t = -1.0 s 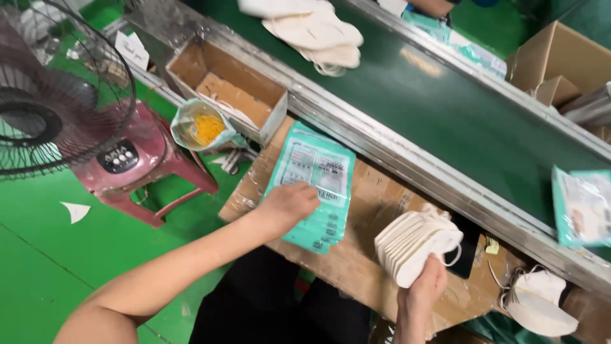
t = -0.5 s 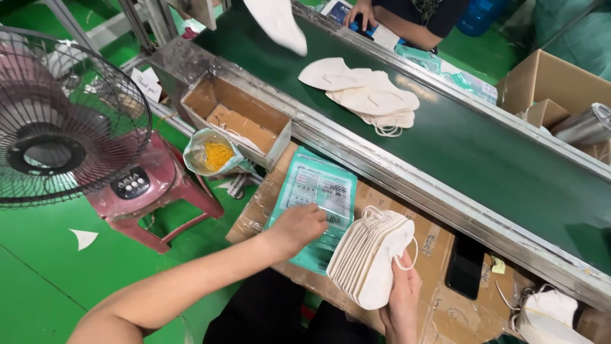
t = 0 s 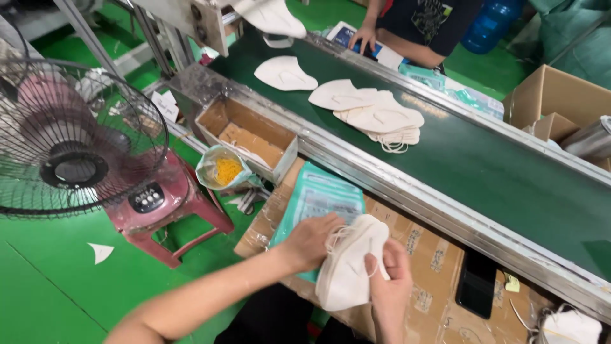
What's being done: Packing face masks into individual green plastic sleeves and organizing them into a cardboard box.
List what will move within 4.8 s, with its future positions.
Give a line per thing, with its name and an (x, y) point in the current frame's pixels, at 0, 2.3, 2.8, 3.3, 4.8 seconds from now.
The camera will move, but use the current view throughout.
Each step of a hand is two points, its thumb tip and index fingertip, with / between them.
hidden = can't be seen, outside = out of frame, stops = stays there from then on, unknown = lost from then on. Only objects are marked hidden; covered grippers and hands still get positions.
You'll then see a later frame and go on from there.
green plastic mask sleeve: (323, 210) (435, 300) (408, 311) (409, 318) outside
left hand: (339, 245)/(340, 238) (398, 295)/(403, 282) (400, 310)/(400, 303) (407, 319)/(401, 308) (381, 263)/(393, 222)

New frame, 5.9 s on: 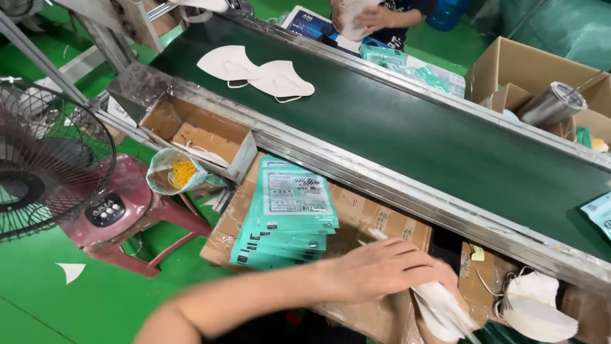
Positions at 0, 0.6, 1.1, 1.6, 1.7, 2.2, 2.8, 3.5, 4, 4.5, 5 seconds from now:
stack of white face masks: (441, 306) (388, 295) (426, 272) (421, 296) (421, 275) (396, 257) (407, 289) (407, 276) (433, 292) (394, 264) (391, 278)
left hand: (406, 281)/(428, 269) (383, 314)/(386, 267) (356, 278)/(366, 268) (371, 270)/(388, 276) (375, 266)/(396, 275) (382, 266)/(382, 245) (359, 253)/(359, 244) (369, 266)/(369, 270) (359, 275)/(354, 247) (377, 302)/(403, 261) (377, 296)/(398, 266)
right hand: (425, 303)/(457, 282) (383, 311)/(410, 283) (451, 293)/(466, 276) (446, 297)/(450, 282) (450, 300)/(447, 287) (424, 303)/(435, 287) (426, 326)/(434, 315) (423, 323)/(425, 307) (459, 339)/(469, 326) (381, 306)/(421, 270) (383, 309)/(396, 288)

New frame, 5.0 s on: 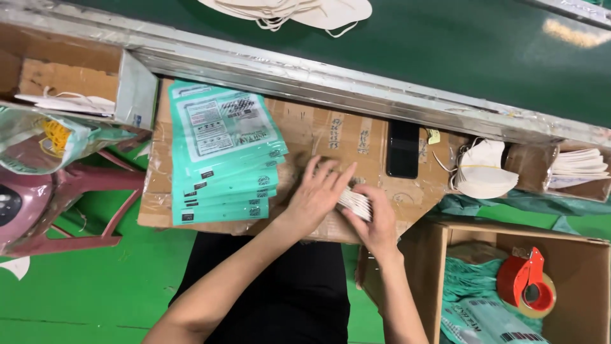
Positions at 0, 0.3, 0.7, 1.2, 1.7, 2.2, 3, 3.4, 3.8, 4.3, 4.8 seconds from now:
stack of white face masks: (348, 199) (375, 195) (438, 225) (376, 209) (367, 219) (365, 210) (351, 193) (336, 186) (359, 226) (373, 177) (349, 177)
single white face mask: (334, 11) (334, 11) (334, 11) (334, 11) (334, 11) (334, 11) (334, 11) (334, 11) outside (455, 146) hidden
left hand: (334, 195)/(353, 162) (336, 206)/(335, 153) (313, 169)/(313, 139) (339, 192)/(347, 175) (322, 182)/(323, 178) (345, 214)/(336, 198) (350, 233)/(336, 192) (327, 207)/(329, 184) (339, 229)/(338, 207) (348, 191)/(358, 164) (345, 191)/(325, 135)
right hand: (342, 207)/(353, 185) (365, 203)/(377, 189) (406, 204)/(404, 195) (404, 204)/(403, 198) (397, 207)/(387, 203) (395, 208)/(391, 204) (379, 202)/(371, 191) (366, 181)/(380, 131) outside (412, 154)/(413, 141) (341, 196)/(367, 164)

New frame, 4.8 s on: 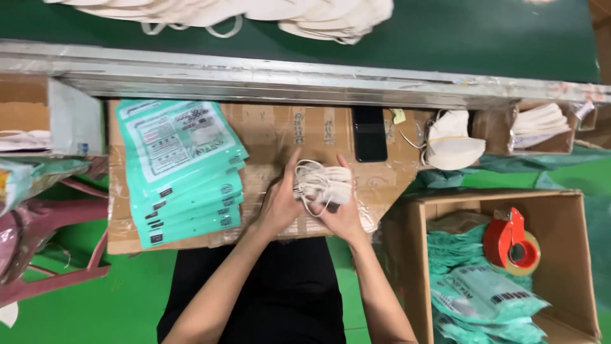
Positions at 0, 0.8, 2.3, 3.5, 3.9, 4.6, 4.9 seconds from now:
stack of white face masks: (323, 184) (259, 172) (308, 143) hidden hidden hidden hidden
green plastic mask sleeve: (180, 143) (177, 138) (297, 150) (296, 249) (311, 237) (382, 161) (382, 161)
stack of white face masks: (167, 10) (167, 10) (167, 10) (167, 10) (167, 10) outside (333, 180)
left hand: (320, 199)/(292, 147) (206, 166)/(209, 162) (270, 220)/(266, 198) (275, 238)/(275, 232) (305, 225)/(304, 222) (219, 15)/outside (301, 186)/(336, 167)
right hand: (317, 204)/(339, 169) (288, 154)/(278, 140) (300, 189)/(295, 173) (351, 215)/(350, 215) (330, 230)/(335, 225) (370, 167)/(377, 148) (355, 192)/(378, 157)

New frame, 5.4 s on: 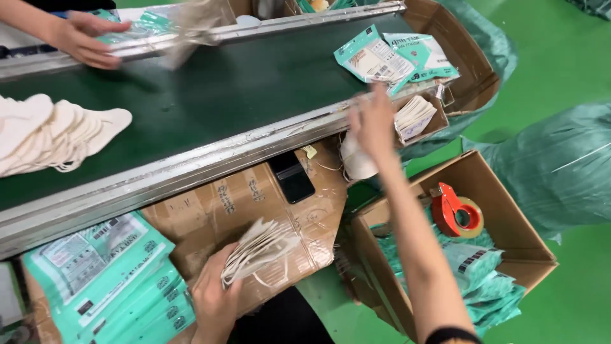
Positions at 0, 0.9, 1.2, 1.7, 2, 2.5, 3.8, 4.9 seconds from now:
stack of white face masks: (260, 251) (258, 258) (257, 254) (257, 242) (275, 226) (188, 255) (200, 250) hidden
green plastic mask sleeve: (95, 263) (95, 263) (95, 263) (95, 263) (95, 263) (94, 259) (123, 217) (265, 267)
left hand: (243, 267)/(231, 245) (239, 268)/(229, 245) (265, 272)/(221, 233) (255, 261)/(227, 232) (194, 281)/(175, 253) (116, 256)/(117, 259) (182, 271)/(176, 260) (175, 329)/(165, 325)
right hand: (343, 125)/(348, 106) (292, 250)/(293, 217) (264, 269)/(268, 211) (278, 258)/(274, 232) (283, 229)/(283, 213) (209, 227)/(199, 210) (237, 260)/(231, 240) (293, 227)/(283, 209)

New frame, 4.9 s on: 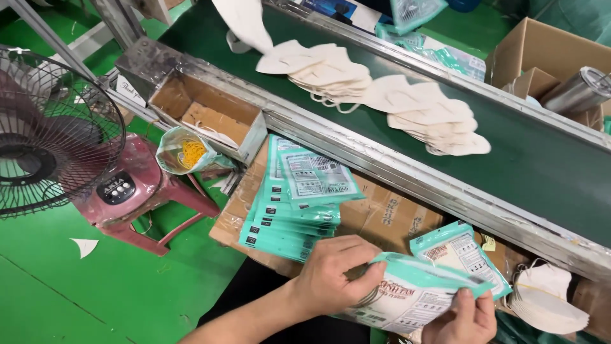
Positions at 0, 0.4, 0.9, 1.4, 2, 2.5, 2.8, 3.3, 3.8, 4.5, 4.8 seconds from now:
green plastic mask sleeve: (415, 294) (414, 302) (598, 237) outside stops
stack of white face masks: (425, 115) (425, 115) (500, 136) (501, 208) (421, 273) (407, 248) (428, 255) (374, 213) (362, 226) (387, 247) (408, 216)
green plastic mask sleeve: (317, 176) (317, 176) (317, 176) (317, 176) (317, 176) (317, 176) (317, 176) (322, 175) (346, 185) (343, 184) (379, 210)
left hand: (382, 266)/(378, 257) (393, 273)/(389, 270) (481, 195)/(483, 151) (459, 216)/(485, 213) (388, 294)/(390, 233) (386, 277)/(384, 230) (357, 232)/(365, 211) (339, 206)/(337, 202) (338, 208)/(344, 202) (356, 234)/(350, 216) (369, 271)/(368, 261)
right hand: (464, 291)/(470, 271) (456, 294)/(460, 284) (605, 269)/outside (501, 274)/(538, 255) (389, 292)/(435, 258) (389, 285)/(415, 258) (426, 273)/(429, 263) (395, 215)/(393, 202) (374, 225)/(375, 215) (384, 243)/(401, 231) (382, 264)/(380, 261)

